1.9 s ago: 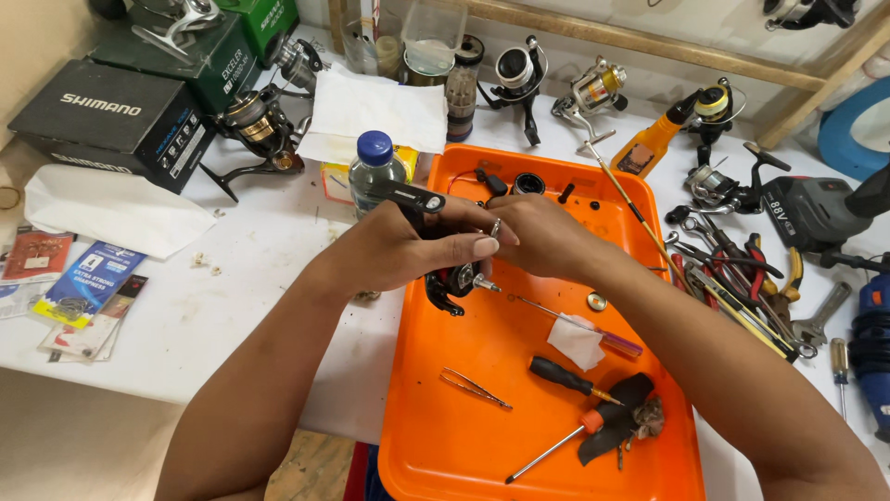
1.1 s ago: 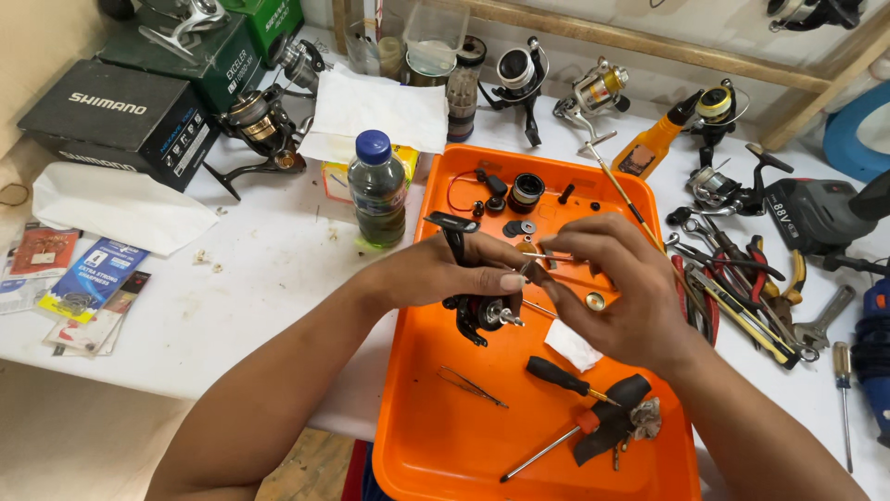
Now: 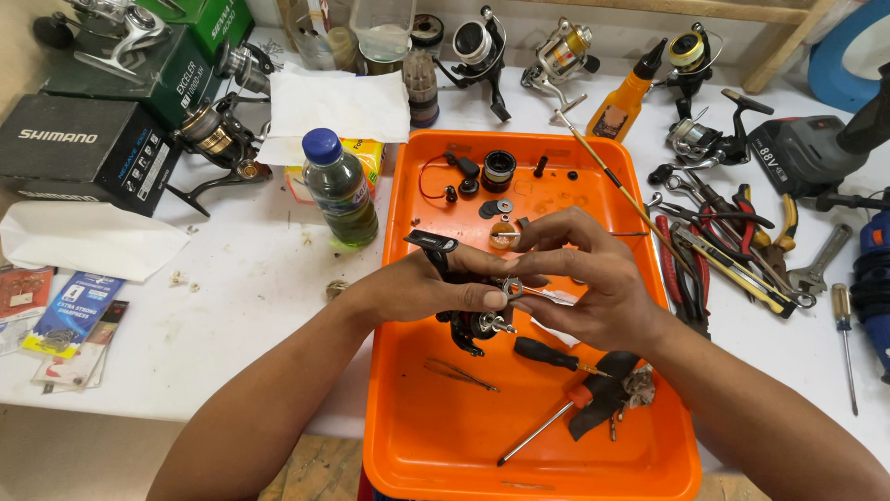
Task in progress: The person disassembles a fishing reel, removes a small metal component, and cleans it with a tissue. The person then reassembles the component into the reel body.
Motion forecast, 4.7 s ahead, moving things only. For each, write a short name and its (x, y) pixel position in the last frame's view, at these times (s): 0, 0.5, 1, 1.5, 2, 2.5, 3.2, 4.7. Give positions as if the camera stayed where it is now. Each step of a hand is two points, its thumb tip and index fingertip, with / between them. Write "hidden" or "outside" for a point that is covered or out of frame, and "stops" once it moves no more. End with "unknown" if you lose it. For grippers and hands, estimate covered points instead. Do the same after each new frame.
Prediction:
black fishing reel body: (470, 320) (467, 324) (468, 307) (471, 306) (469, 307) (460, 304) (460, 359) (462, 352)
small metal ring bearing: (512, 288) (513, 295) (524, 267) (521, 279) (522, 282) (532, 271) (529, 268) (518, 291)
left hand: (504, 301)/(537, 273) (494, 306)/(525, 264) (507, 280)/(524, 261) (512, 280)/(520, 266) (509, 282)/(523, 265) (503, 272)/(505, 268) (525, 337)/(492, 324) (508, 305)/(529, 273)
right hand: (508, 293)/(508, 268) (510, 304)/(507, 272) (513, 276)/(519, 250) (513, 281)/(514, 259) (513, 283)/(516, 265) (524, 278)/(524, 255) (525, 272)/(521, 251) (513, 300)/(509, 275)

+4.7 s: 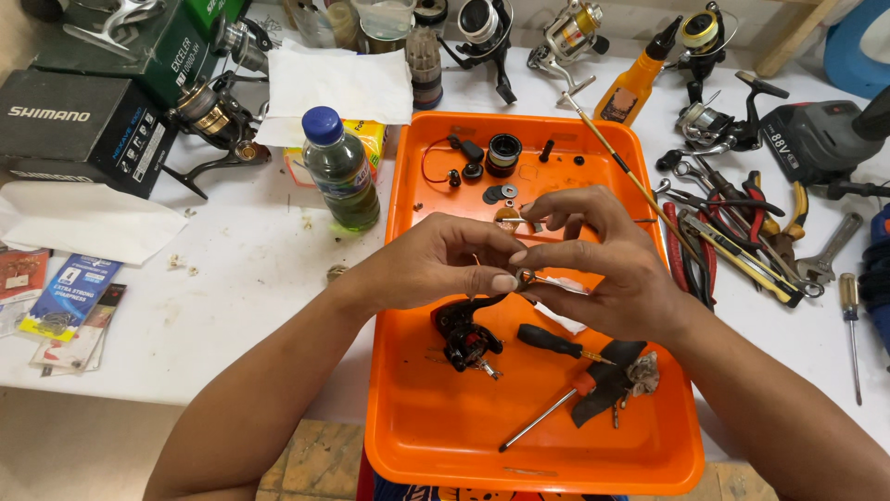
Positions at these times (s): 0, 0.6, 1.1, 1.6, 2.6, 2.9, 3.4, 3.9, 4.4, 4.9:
small metal ring bearing: (524, 277) (522, 278) (519, 264) (534, 297) (533, 301) (535, 305) (546, 340) (541, 332) (520, 298) (529, 299)
crumpled dirty tissue: (642, 372) (642, 372) (641, 374) (636, 342) (579, 294) (586, 293) (581, 311) (601, 299) (676, 346) (699, 303)
left hand: (514, 291)/(536, 259) (513, 290)/(531, 268) (512, 271)/(534, 261) (526, 308)/(549, 294) (523, 318)/(540, 295) (527, 322)/(543, 301) (542, 358)/(559, 339) (537, 348)/(548, 326) (515, 313)/(533, 298) (523, 315)/(542, 301)
right hand: (519, 286)/(516, 260) (515, 285)/(518, 256) (641, 374)/(650, 361) (668, 351)/(683, 348) (588, 300)/(588, 282) (577, 304)/(566, 281) (569, 320)/(558, 297) (574, 305)/(569, 300) (657, 358)/(641, 350) (692, 307)/(687, 299)

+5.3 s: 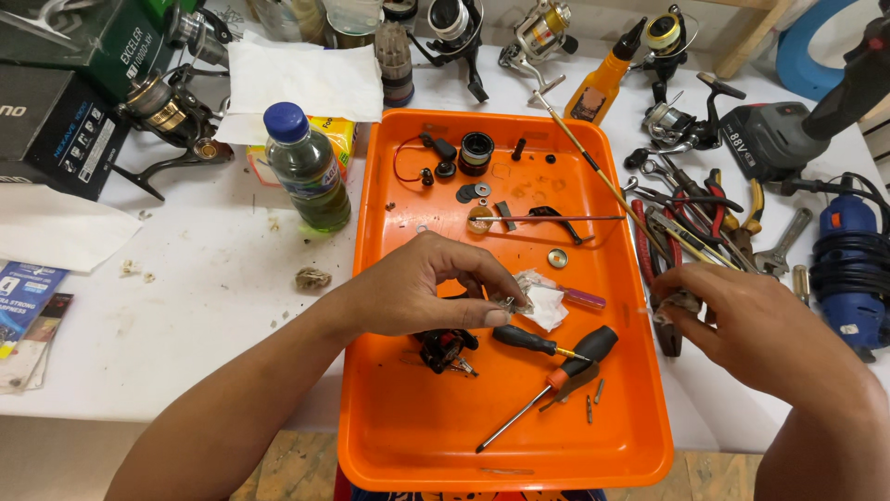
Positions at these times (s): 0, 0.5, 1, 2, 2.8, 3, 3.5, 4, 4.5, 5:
small metal ring bearing: (509, 303) (513, 305) (511, 300) (531, 297) (523, 279) (523, 281) (522, 267) (522, 292) (536, 301) (533, 301)
crumpled dirty tissue: (677, 303) (586, 320) (558, 291) (593, 313) (570, 293) (578, 303) (557, 290) (542, 286) (558, 306) (561, 305)
left hand: (504, 319)/(522, 302) (508, 317)/(524, 304) (501, 315)/(526, 303) (525, 307)/(533, 286) (516, 291)/(530, 274) (515, 296)/(528, 277) (515, 279)/(521, 259) (514, 300)/(530, 285) (529, 307)/(545, 291) (526, 308)/(547, 278)
right hand: (669, 318)/(659, 295) (582, 314)/(584, 282) (545, 289)/(543, 274) (537, 299)/(548, 290) (542, 297)/(533, 283) (545, 303)/(531, 285) (537, 299)/(531, 265) (541, 302)/(527, 288) (552, 304)/(549, 299) (540, 307)/(541, 298)

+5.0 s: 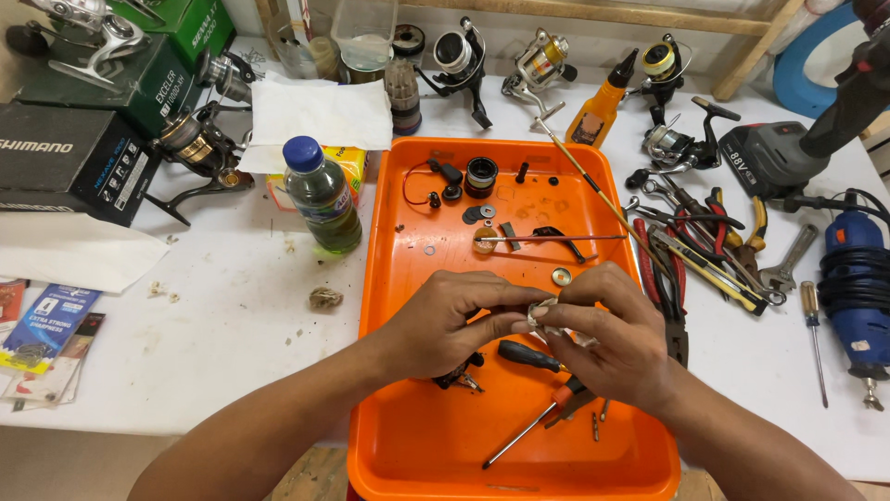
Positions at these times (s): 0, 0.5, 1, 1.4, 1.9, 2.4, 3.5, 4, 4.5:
small metal ring bearing: (533, 317) (534, 323) (529, 316) (526, 303) (526, 301) (519, 286) (530, 293) (528, 294) (516, 286)
crumpled dirty tissue: (559, 320) (553, 328) (542, 306) (542, 293) (541, 290) (533, 279) (568, 309) stops
left hand: (526, 324)/(546, 295) (530, 336)/(546, 305) (528, 329)/(538, 307) (524, 313)/(534, 285) (527, 314)/(531, 290) (519, 294)/(522, 273) (519, 296)/(531, 280) (513, 292)/(524, 274) (509, 284)/(509, 272)
right hand: (539, 323)/(540, 314) (541, 330)/(543, 323) (534, 317)/(540, 311) (541, 294)/(535, 302) (543, 294)/(536, 295) (537, 291)/(526, 280) (544, 296)/(547, 287) stops

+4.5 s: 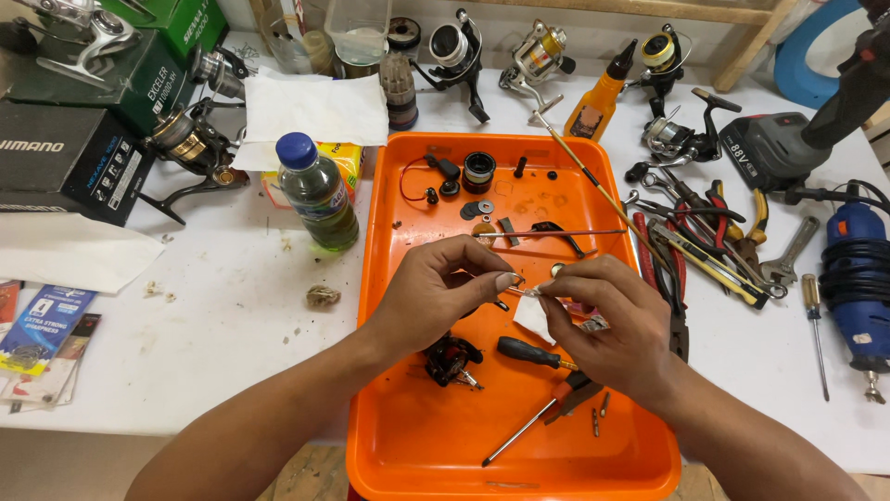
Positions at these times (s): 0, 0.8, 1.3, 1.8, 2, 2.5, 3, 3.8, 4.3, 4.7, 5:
small metal ring bearing: (515, 283) (525, 302) (529, 308) (529, 311) (530, 313) (533, 315) (518, 281) (529, 303) (531, 311) (531, 311) (523, 299)
crumpled dirty tissue: (567, 309) (535, 299) (538, 302) (538, 301) (539, 298) (541, 299) (565, 282) (575, 318) (540, 299) (562, 313) (565, 305)
left hand: (507, 281)/(507, 268) (517, 307)/(529, 294) (523, 317)/(530, 298) (525, 324)/(523, 306) (529, 320)/(529, 305) (528, 319)/(533, 301) (508, 284)/(518, 265) (524, 313)/(526, 286) (529, 320)/(522, 279) (528, 320)/(529, 286) (525, 309)/(530, 280)
right hand: (544, 288)/(544, 285) (532, 308)/(535, 310) (526, 315)/(537, 312) (527, 320)/(533, 317) (527, 320)/(536, 312) (530, 313)/(535, 319) (562, 285)/(562, 280) (534, 300)/(536, 291) (533, 294)/(531, 300) (539, 295)/(538, 300) (547, 292)/(548, 286)

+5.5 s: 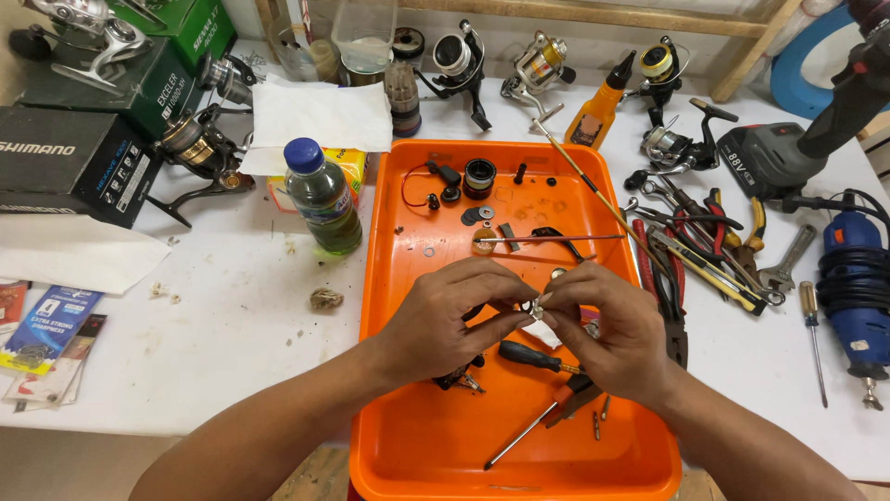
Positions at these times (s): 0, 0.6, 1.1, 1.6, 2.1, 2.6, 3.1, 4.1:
small metal ring bearing: (530, 308) (527, 306) (528, 314) (526, 300) (534, 300) (530, 301) (524, 307) (517, 284)
crumpled dirty tissue: (563, 317) (555, 298) (579, 324) (555, 290) (548, 301) (573, 320) (531, 303) (534, 295)
left hand: (532, 312)/(536, 294) (526, 315)/(533, 286) (526, 320)/(532, 274) (524, 305)/(538, 284) (522, 306)/(526, 296) (518, 304)/(522, 293) (520, 306)/(521, 305) (512, 286)/(515, 276)
right hand: (543, 309)/(542, 302) (556, 301)/(554, 289) (540, 313)/(537, 309) (559, 289)/(556, 277) (553, 302)/(548, 286) (541, 299)/(538, 294) (534, 316)/(533, 304) (541, 295)/(538, 289)

